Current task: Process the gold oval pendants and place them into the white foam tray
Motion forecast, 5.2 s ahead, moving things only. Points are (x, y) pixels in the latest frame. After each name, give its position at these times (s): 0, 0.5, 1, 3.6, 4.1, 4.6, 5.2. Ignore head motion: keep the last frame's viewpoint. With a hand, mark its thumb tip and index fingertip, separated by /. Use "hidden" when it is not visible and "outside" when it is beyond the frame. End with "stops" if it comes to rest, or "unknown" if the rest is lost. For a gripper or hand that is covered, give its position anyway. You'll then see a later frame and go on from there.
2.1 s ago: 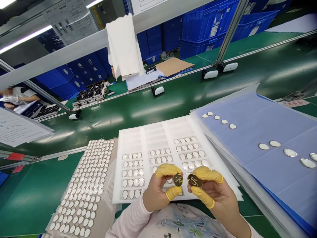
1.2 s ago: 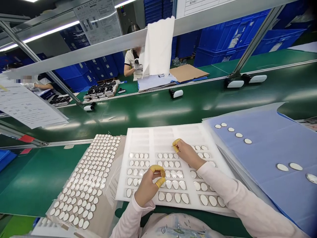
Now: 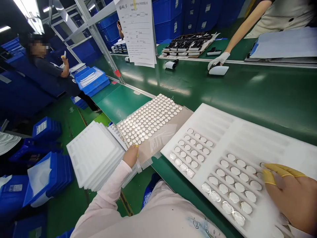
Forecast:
gold oval pendant: (263, 165) hidden hidden (274, 170) stops
left hand: (135, 152)/(139, 151) (136, 153)/(135, 150) (142, 144)/(142, 144) unknown

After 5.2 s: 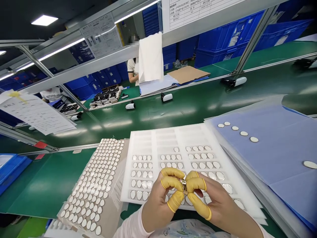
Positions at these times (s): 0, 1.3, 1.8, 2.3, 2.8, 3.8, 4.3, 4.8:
gold oval pendant: (183, 186) (191, 187) (186, 180) (186, 182) (184, 184) (183, 178) (170, 149) (171, 150)
gold oval pendant: (186, 186) (191, 188) (189, 183) (189, 184) (199, 189) (196, 181) (192, 170) (194, 170)
left hand: (182, 195)/(181, 191) (185, 187)/(195, 178) (185, 176)/(189, 179) (190, 185)/(188, 177) (188, 198)/(182, 175) (185, 186)/(180, 169) (167, 153)/(171, 152) (170, 151)/(173, 152)
right hand: (192, 189)/(194, 198) (188, 185)/(197, 191) (193, 186)/(185, 174) (192, 186)/(187, 183) (200, 193)/(205, 185) (198, 182)/(199, 176) (195, 169)/(191, 165) (198, 169)/(193, 166)

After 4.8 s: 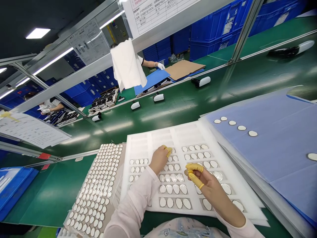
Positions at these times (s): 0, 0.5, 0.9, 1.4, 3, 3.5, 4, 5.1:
gold oval pendant: (188, 173) (191, 174) (188, 183) (186, 182) (163, 153) stops
gold oval pendant: (313, 157) (313, 157) (313, 157) (313, 157) (313, 157) (313, 157) outside (313, 182)
left hand: (166, 154)/(170, 154) (172, 158)/(177, 159) (185, 178)/(182, 188) (183, 176)/(179, 186) unknown
right hand: (189, 173)/(187, 169) (191, 175)/(191, 173) (189, 182)/(191, 185) (188, 179)/(188, 185) outside outside outside unknown

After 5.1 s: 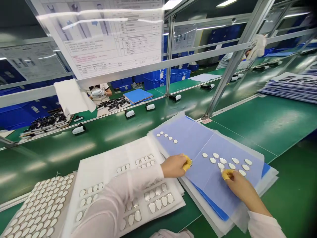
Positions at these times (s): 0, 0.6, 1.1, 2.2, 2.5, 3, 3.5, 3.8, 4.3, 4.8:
gold oval pendant: (191, 163) (141, 188) (133, 197) (136, 195) (133, 193) (128, 196) (125, 196) (125, 197) (112, 169) (114, 170)
gold oval pendant: hidden (142, 189) (135, 198) (136, 195) (133, 192) (136, 192) (136, 192) (134, 191) (137, 189) (140, 188)
left hand: (186, 166)/(187, 168) (141, 197)/(140, 195) (135, 205)/(130, 192) (134, 191)/(137, 196) (132, 194)/(137, 189) (125, 211)/(128, 190) (124, 209)/(124, 190) (124, 208)/(124, 191) (108, 176)/(112, 175) (113, 175)/(117, 174)

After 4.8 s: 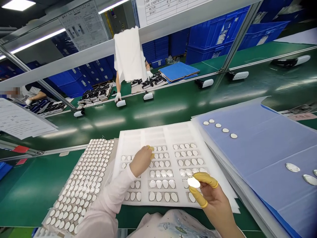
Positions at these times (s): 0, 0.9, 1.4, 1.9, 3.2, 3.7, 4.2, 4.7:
gold oval pendant: (194, 182) (188, 187) (138, 155) (139, 149) stops
gold oval pendant: (293, 167) (293, 167) hidden hidden outside outside (290, 237) (242, 223)
gold oval pendant: outside outside hidden hidden outside outside outside (261, 231)
left hand: (151, 155)/(154, 154) (189, 185)/(181, 188) (138, 154)/(140, 156) (138, 151)/(136, 150) (304, 181)/(310, 180) (289, 216)/(274, 215) (247, 233)/(238, 220) (212, 214)/(225, 205)
right hand: (191, 187)/(195, 177) (190, 182)/(189, 193) (207, 180)/(202, 189) unknown

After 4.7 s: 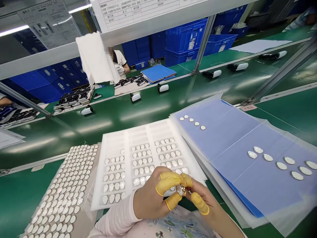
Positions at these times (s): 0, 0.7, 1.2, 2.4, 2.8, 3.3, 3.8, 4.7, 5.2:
gold oval pendant: (180, 190) (180, 188) (174, 183) (159, 183) (162, 185) (156, 179) (117, 151) stops
gold oval pendant: (184, 190) (184, 188) (176, 182) (174, 188) (173, 184) (170, 183) (164, 185) (148, 178) (154, 178)
left hand: (177, 194)/(183, 183) (171, 189)/(181, 179) (178, 192)/(176, 182) (162, 199)/(162, 181) (165, 202)/(162, 185) (158, 189)/(157, 178) (112, 155)/(120, 152) (164, 186)/(163, 191) (166, 181)/(162, 188)
right hand: (193, 193)/(182, 196) (179, 197)/(180, 189) (177, 190)/(173, 183) (178, 202)/(181, 193) (180, 201)/(183, 192) (181, 196)/(183, 189) (178, 192)/(180, 184) (165, 190)/(168, 186) (173, 177)/(176, 195)

